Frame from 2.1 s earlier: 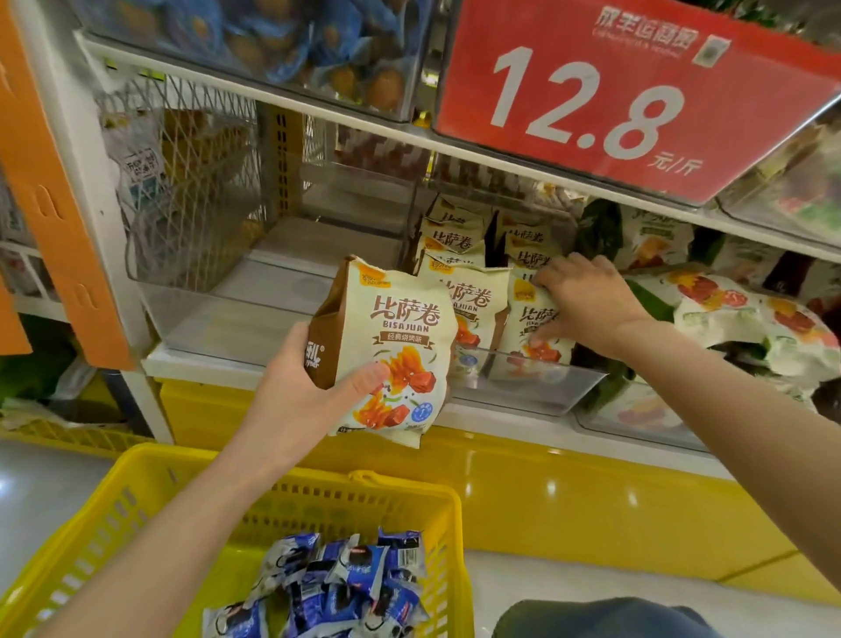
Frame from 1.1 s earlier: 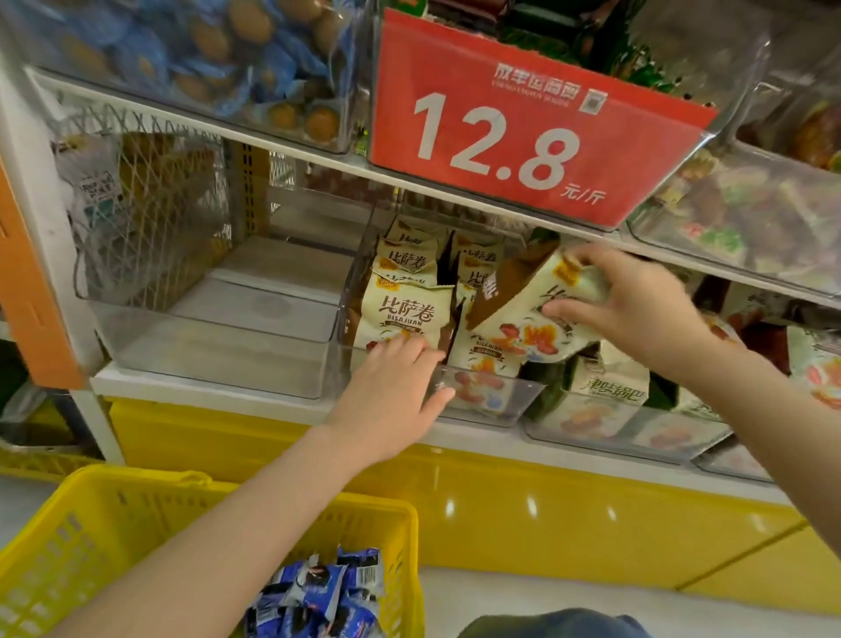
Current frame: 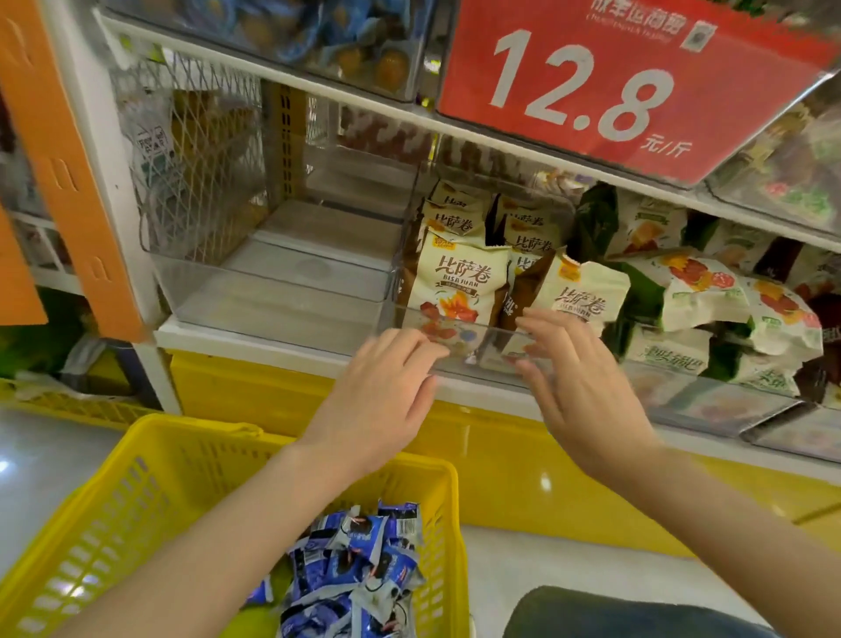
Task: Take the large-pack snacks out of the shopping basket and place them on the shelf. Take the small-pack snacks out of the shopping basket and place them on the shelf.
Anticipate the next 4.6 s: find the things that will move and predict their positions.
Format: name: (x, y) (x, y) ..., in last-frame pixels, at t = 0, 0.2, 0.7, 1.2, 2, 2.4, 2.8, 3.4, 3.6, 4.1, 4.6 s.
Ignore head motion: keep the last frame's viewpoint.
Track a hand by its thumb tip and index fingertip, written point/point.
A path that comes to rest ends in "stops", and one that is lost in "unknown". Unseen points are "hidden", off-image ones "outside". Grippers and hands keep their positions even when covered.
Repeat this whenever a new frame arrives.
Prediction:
small blue and white cookie packet: hidden hidden hidden hidden hidden hidden (369, 595) (377, 450) (385, 418) (290, 265) (283, 216)
small blue and white cookie packet: hidden hidden hidden hidden hidden hidden (246, 516) (306, 422) (310, 386) (174, 245) (81, 223)
small blue and white cookie packet: hidden hidden hidden hidden (237, 584) (245, 589) (260, 559) (309, 467) (308, 436) (189, 301) (104, 274)
left hand: (441, 374)/(448, 347) (338, 456)/(346, 439) outside/(292, 631) (292, 637)/(289, 633) (263, 567)/(256, 558) (269, 570)/(267, 557) (281, 527)/(258, 520) (339, 445)/(313, 415) (343, 415)/(324, 383) (219, 267)/(193, 241) (122, 238)/(121, 222)
right hand: (514, 354)/(520, 320) (399, 469)/(402, 455) (341, 560)/(352, 507) (332, 548)/(351, 505) (319, 560)/(322, 526) (358, 618)/(381, 544) (357, 621)/(376, 564) (382, 449)/(376, 447) (388, 426)/(384, 405) (291, 274)/(291, 263) (267, 210)/(281, 218)

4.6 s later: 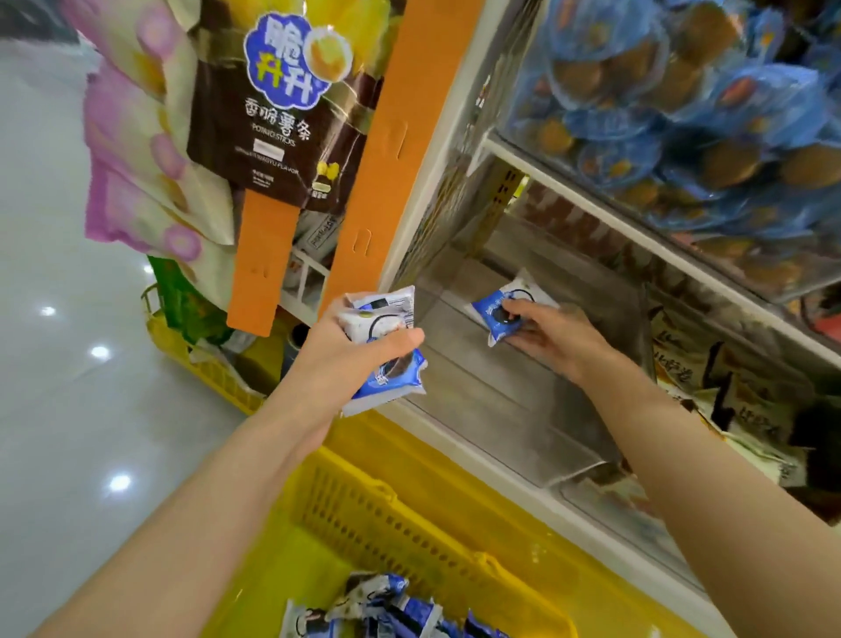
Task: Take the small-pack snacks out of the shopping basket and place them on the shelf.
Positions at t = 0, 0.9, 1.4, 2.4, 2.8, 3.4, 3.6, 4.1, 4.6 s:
small blue and white cookie packet: (510, 309) (484, 282) (478, 280) (475, 278) (475, 278) (475, 278) (475, 278) hidden hidden
small blue and white cookie packet: (382, 303) (347, 299) (355, 300) (470, 355) (431, 375) (498, 300) (493, 301) (467, 284) (473, 285)
small blue and white cookie packet: (384, 355) (346, 347) (356, 347) (394, 412) (383, 402) (386, 373) (381, 362) (381, 352) (385, 347)
left hand: (423, 337)/(403, 301) (376, 325)/(359, 297) (385, 325)/(367, 299) (419, 355)/(432, 373) (428, 367)/(432, 351) (394, 330)/(403, 327) (387, 317)/(389, 315) (380, 310)/(381, 312) (376, 305)/(385, 306)
right hand: (501, 301)/(504, 308) (477, 292)/(493, 289) (471, 292)/(503, 273) (463, 362)/(486, 345) (471, 413)/(452, 367) (498, 301)/(506, 290) (492, 299)/(503, 287) (475, 289)/(481, 273) (466, 274)/(469, 263)

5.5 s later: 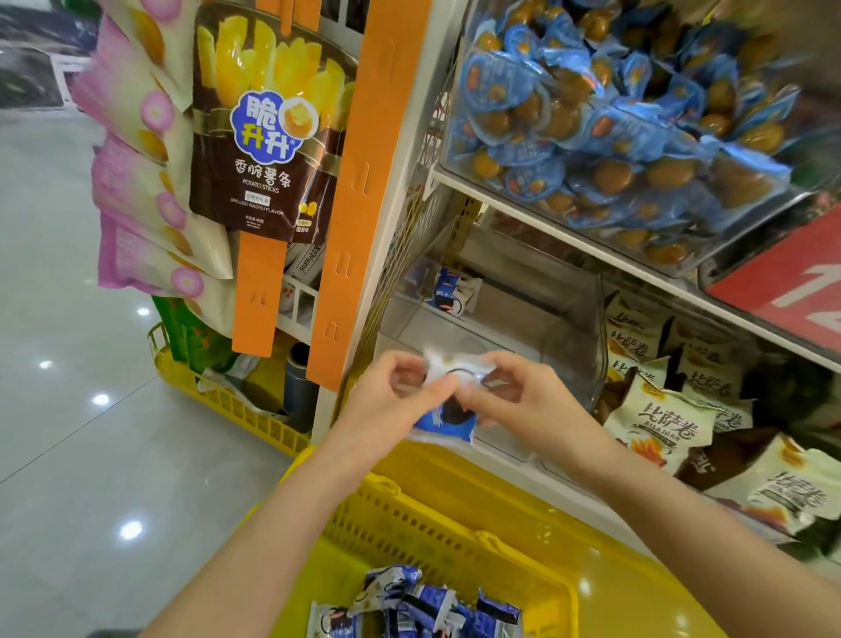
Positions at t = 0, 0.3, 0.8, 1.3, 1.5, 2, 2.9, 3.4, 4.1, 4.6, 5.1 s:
small blue and white cookie packet: (449, 399) (462, 376) (502, 299) (497, 301) stops
small blue and white cookie packet: hidden hidden hidden hidden hidden hidden (440, 608) (421, 607) (441, 592) (473, 544) (482, 547)
small blue and white cookie packet: hidden hidden hidden hidden hidden (389, 575) (389, 575) (397, 578) (397, 593) (422, 550) (449, 563)
left hand: (450, 375)/(439, 363) (443, 383)/(443, 360) (453, 348)/(457, 338) (444, 358)/(440, 370) (443, 359)/(440, 370) (440, 356)/(438, 357) (383, 593)/(382, 571) (400, 586)/(395, 566) (387, 572)/(386, 573) (431, 526)/(428, 520) (476, 527)/(467, 516)
right hand: (453, 387)/(453, 374) (469, 397)/(474, 366) (507, 300)/(521, 296) (499, 304)/(509, 293) (501, 305)/(507, 292) (483, 310)/(481, 304) (458, 631)/(471, 589) (414, 615)/(428, 575) (457, 591)/(453, 580) (498, 518)/(465, 530) (464, 482)/(489, 520)

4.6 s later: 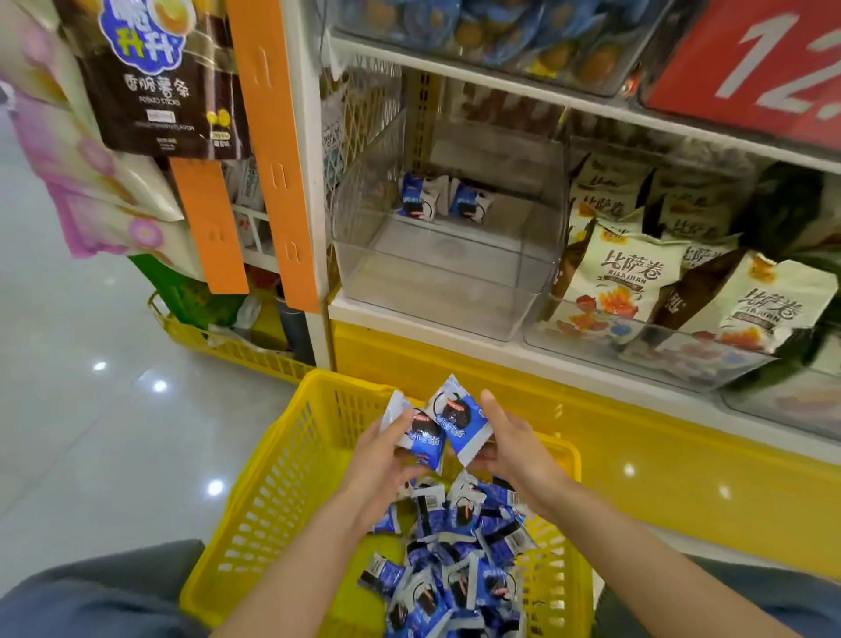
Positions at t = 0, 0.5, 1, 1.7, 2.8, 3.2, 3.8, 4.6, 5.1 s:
small blue and white cookie packet: (460, 418) (459, 414) (414, 318) (468, 202) stops
small blue and white cookie packet: (415, 431) (428, 430) (398, 362) (365, 256) (381, 287) (425, 279) (485, 205) (531, 197) (527, 210)
left hand: (418, 409)/(420, 408) (445, 394)/(445, 392) (407, 331)/(404, 315) (350, 235)/(345, 228) (370, 260)/(368, 249) (384, 277)/(382, 255) (400, 241)/(400, 242) (391, 246)/(391, 258) (387, 248)/(398, 261)
right hand: (479, 392)/(452, 408) (433, 361)/(462, 390) (416, 336)/(410, 332) (471, 210)/(486, 196) (369, 262)/(369, 248) (419, 301)/(427, 261) (463, 194)/(479, 187) (505, 184)/(520, 176) (511, 201)/(511, 178)

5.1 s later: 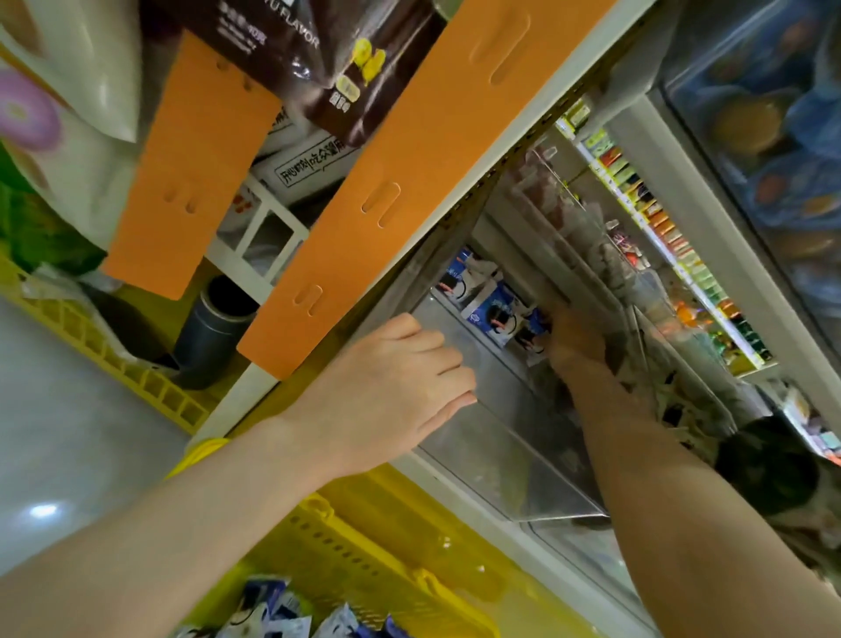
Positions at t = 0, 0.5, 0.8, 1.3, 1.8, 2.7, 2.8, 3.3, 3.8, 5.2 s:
small blue and white cookie packet: hidden hidden outside outside outside outside outside outside outside (526, 338)
small blue and white cookie packet: hidden hidden hidden hidden (277, 599) outside outside (366, 634) (487, 572) (441, 335)
left hand: (478, 390)/(463, 396) (480, 386)/(461, 393) (466, 413)/(472, 370) (430, 616)/(424, 584) (282, 630)/(279, 582) outside/(279, 629) outside/(309, 637) outside/(365, 601) (523, 609)/(488, 535) (461, 347)/(445, 310)
right hand: (546, 331)/(552, 305) (536, 320)/(547, 312) (552, 446)/(528, 420) (459, 628)/(449, 604) outside/(343, 615) outside (385, 637)/outside (445, 633)/outside (573, 632)/(554, 597) (526, 349)/(544, 332)

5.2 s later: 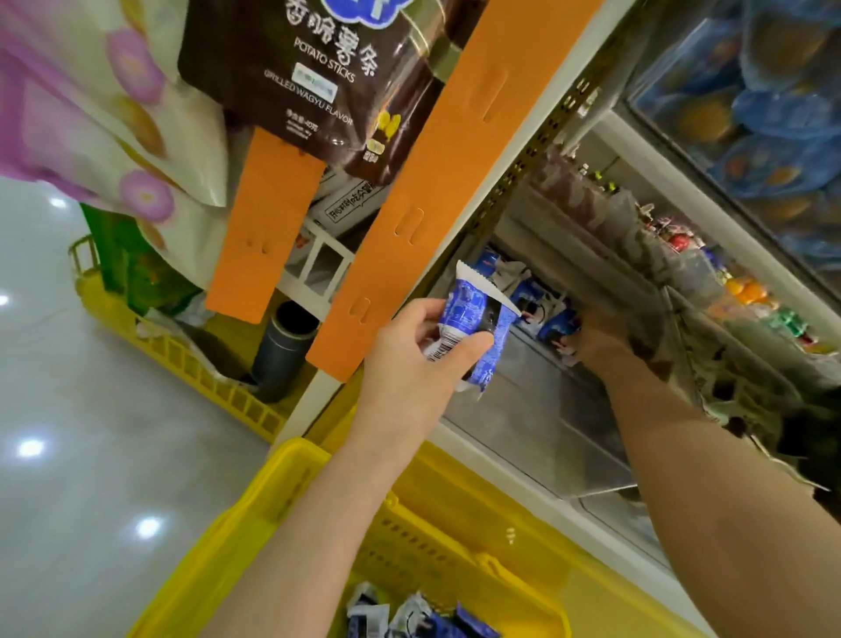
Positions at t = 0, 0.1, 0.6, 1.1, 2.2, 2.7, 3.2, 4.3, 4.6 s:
small blue and white cookie packet: (562, 329) (561, 328) (587, 344) (632, 370) stops
small blue and white cookie packet: (470, 326) (470, 326) (536, 359) (591, 496) (681, 520) (694, 430) (574, 341) (584, 360) (584, 360)
left hand: (488, 334)/(472, 305) (488, 334)/(471, 303) (507, 343)/(528, 330) (537, 395)/(551, 431) (637, 476)/(641, 438) (639, 427)/(657, 367) (528, 382)/(535, 374) (501, 401)/(519, 353) (471, 525)/(488, 494)
right hand: (562, 339)/(579, 321) (566, 334)/(584, 317) (549, 290)/(523, 309) (587, 505)/(583, 499) (603, 539)/(630, 471) (680, 407)/(680, 371) (577, 339)/(586, 320) (565, 505)/(578, 438) (490, 611)/(486, 570)

